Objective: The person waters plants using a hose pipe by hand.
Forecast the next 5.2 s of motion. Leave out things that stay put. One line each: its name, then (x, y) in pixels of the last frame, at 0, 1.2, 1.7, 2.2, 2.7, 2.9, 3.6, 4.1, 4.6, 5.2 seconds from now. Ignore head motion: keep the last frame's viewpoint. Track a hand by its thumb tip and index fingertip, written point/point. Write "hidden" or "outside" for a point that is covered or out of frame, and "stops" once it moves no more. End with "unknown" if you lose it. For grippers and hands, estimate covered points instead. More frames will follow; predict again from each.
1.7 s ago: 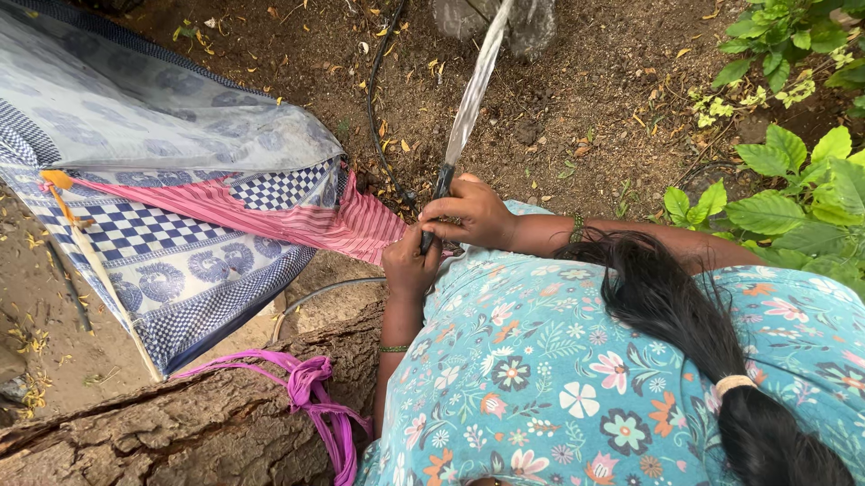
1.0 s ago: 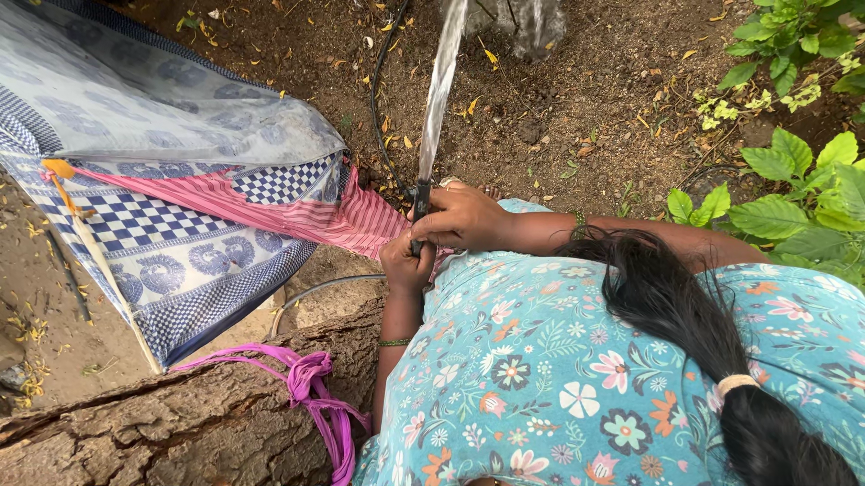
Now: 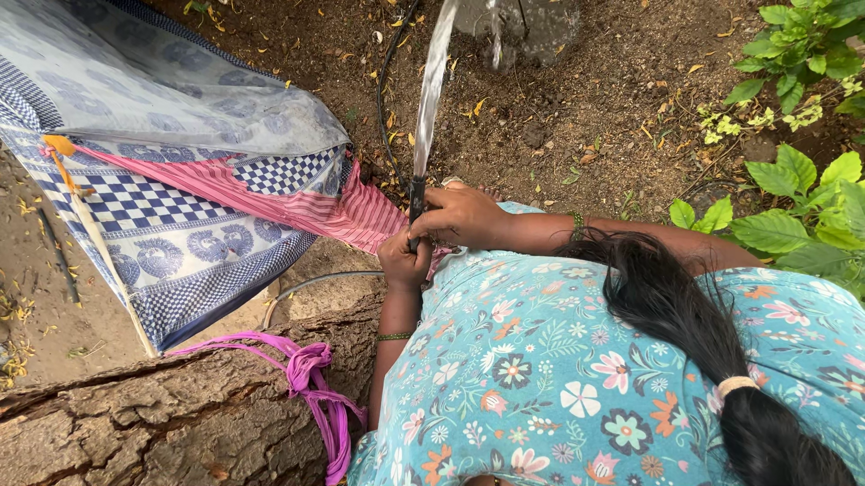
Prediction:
black hose pipe: (416, 207) (413, 200) (408, 197) (416, 198) (426, 199) (428, 200) (413, 214) (400, 220) (403, 227) (409, 230)
left hand: (423, 233)/(423, 237) (422, 229)/(419, 233) (421, 227)/(417, 228) (425, 228)/(422, 222) (430, 229)/(422, 237) (432, 230)/(423, 237) (420, 246)/(413, 256) (409, 252)/(404, 262) (413, 256)/(407, 262) (415, 259)/(410, 263)
right hand: (427, 239)/(414, 236) (425, 235)/(414, 229) (425, 241)/(408, 229) (426, 238)/(410, 226) (426, 235)/(409, 220) (427, 237)/(409, 222) (417, 253)/(400, 244) (407, 260)/(390, 252) (413, 261)/(392, 254) (417, 260)/(392, 252)

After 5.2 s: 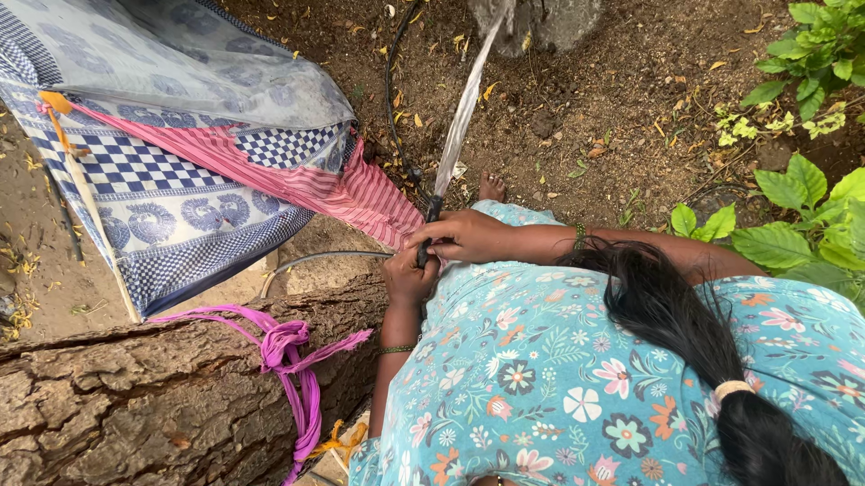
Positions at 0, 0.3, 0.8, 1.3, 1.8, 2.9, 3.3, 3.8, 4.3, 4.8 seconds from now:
black hose pipe: (430, 220) (430, 220) (431, 222) (423, 226) (420, 226) (421, 233) (424, 241) (423, 253) stops
left hand: (432, 249)/(426, 253) (432, 249)/(424, 258) (432, 253)/(424, 257) (429, 255)/(420, 264) (427, 255)/(416, 263) (428, 259)/(419, 263) (431, 266)/(422, 272) (432, 274)/(422, 283) stops
right hand: (436, 253)/(411, 242) (438, 252)/(410, 241) (439, 256)/(410, 243) (431, 258)/(405, 247) (430, 257)/(403, 247) (434, 267)/(401, 257) (439, 275)/(406, 269) (438, 287)/(404, 281) (439, 279)/(402, 279) (432, 274)/(404, 281)

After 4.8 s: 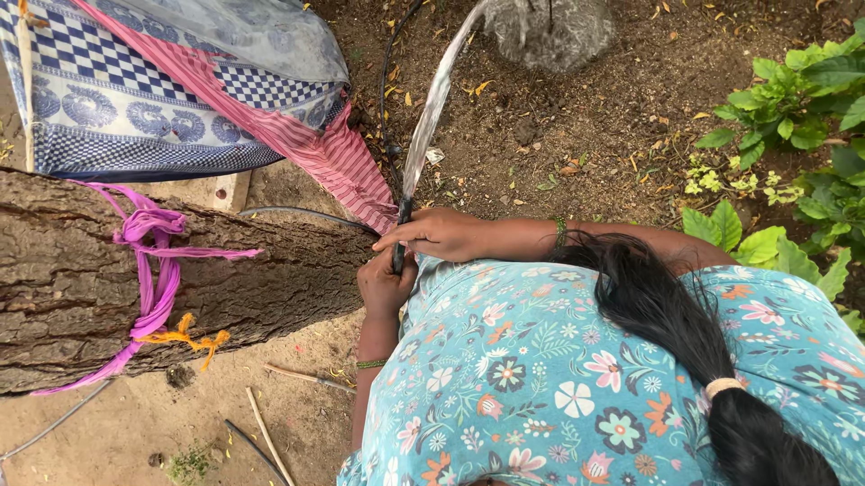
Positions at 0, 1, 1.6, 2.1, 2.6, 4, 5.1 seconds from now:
black hose pipe: (403, 225) (401, 229) (402, 228) (407, 221) (421, 192) outside outside
left hand: (410, 253)/(401, 261) (415, 255)/(404, 262) (416, 253)/(405, 259) (419, 252)/(410, 256) (435, 219)/(427, 223) (482, 53)/(475, 35) outside
right hand: (404, 247)/(375, 247) (404, 240)/(378, 242) (400, 239)/(377, 241) (402, 231)/(388, 235) (419, 194)/(412, 195) outside outside

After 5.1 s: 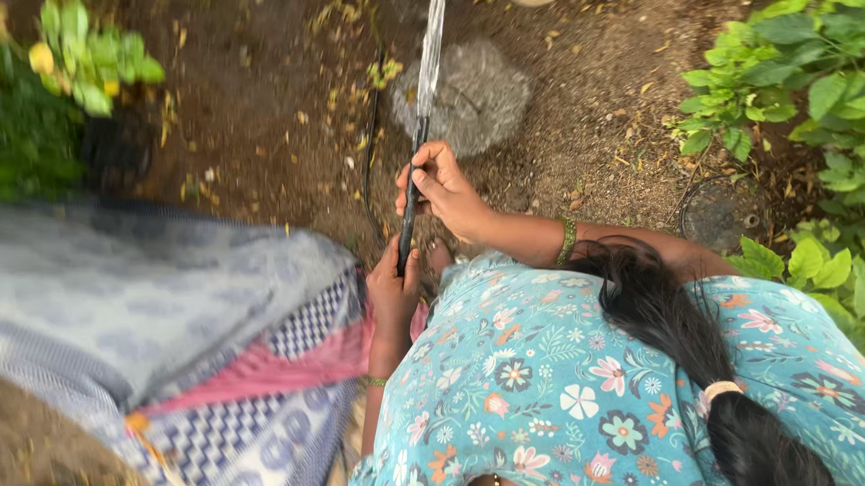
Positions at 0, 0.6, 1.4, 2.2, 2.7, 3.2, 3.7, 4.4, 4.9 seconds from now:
black hose pipe: (412, 197) (494, 132) (582, 186) (596, 186) (588, 192) (581, 151) (547, 41) outside outside
left hand: (414, 250)/(402, 232) (455, 179)/(450, 153) (532, 210)/(532, 192) (545, 220)/(554, 195) (542, 223)/(552, 197) (530, 195)/(529, 169) (500, 121)/(493, 91) outside outside
right hand: (415, 175)/(417, 166) (514, 115)/(520, 111) (613, 175)/(620, 176) (622, 170)/(655, 155) (616, 174)/(638, 162) (617, 123)/(655, 99) outside outside outside

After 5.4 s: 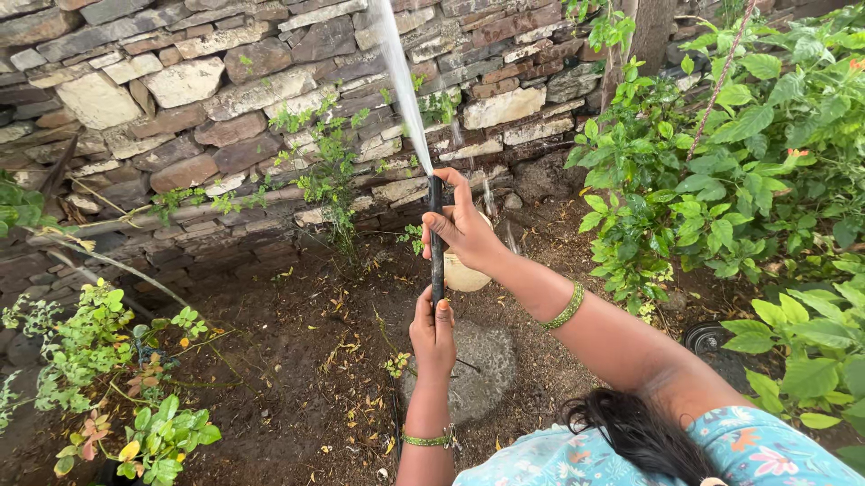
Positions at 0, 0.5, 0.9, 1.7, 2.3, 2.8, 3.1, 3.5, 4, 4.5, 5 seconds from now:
black hose pipe: (437, 240) (437, 240) (437, 239) (443, 236) (443, 237) (449, 239) (461, 240) (502, 248) (574, 289) (577, 276) (567, 271)
left hand: (444, 298)/(442, 286) (443, 299)/(439, 286) (444, 296)/(440, 282) (448, 294)/(446, 281) (447, 296)/(445, 282) (449, 296)/(443, 284) (460, 297)/(453, 285) (491, 301)/(482, 287) (551, 336)/(545, 313) (548, 333)/(548, 307) (541, 333)/(540, 301)
right hand: (426, 217)/(434, 176) (427, 217)/(434, 176) (430, 214)/(437, 174) (436, 207)/(444, 169) (437, 210)/(444, 173) (447, 212)/(456, 175) (462, 212)/(474, 174) (512, 219)/(530, 187) (585, 272)/(618, 241) (586, 262)/(617, 231) (581, 265)/(604, 235)

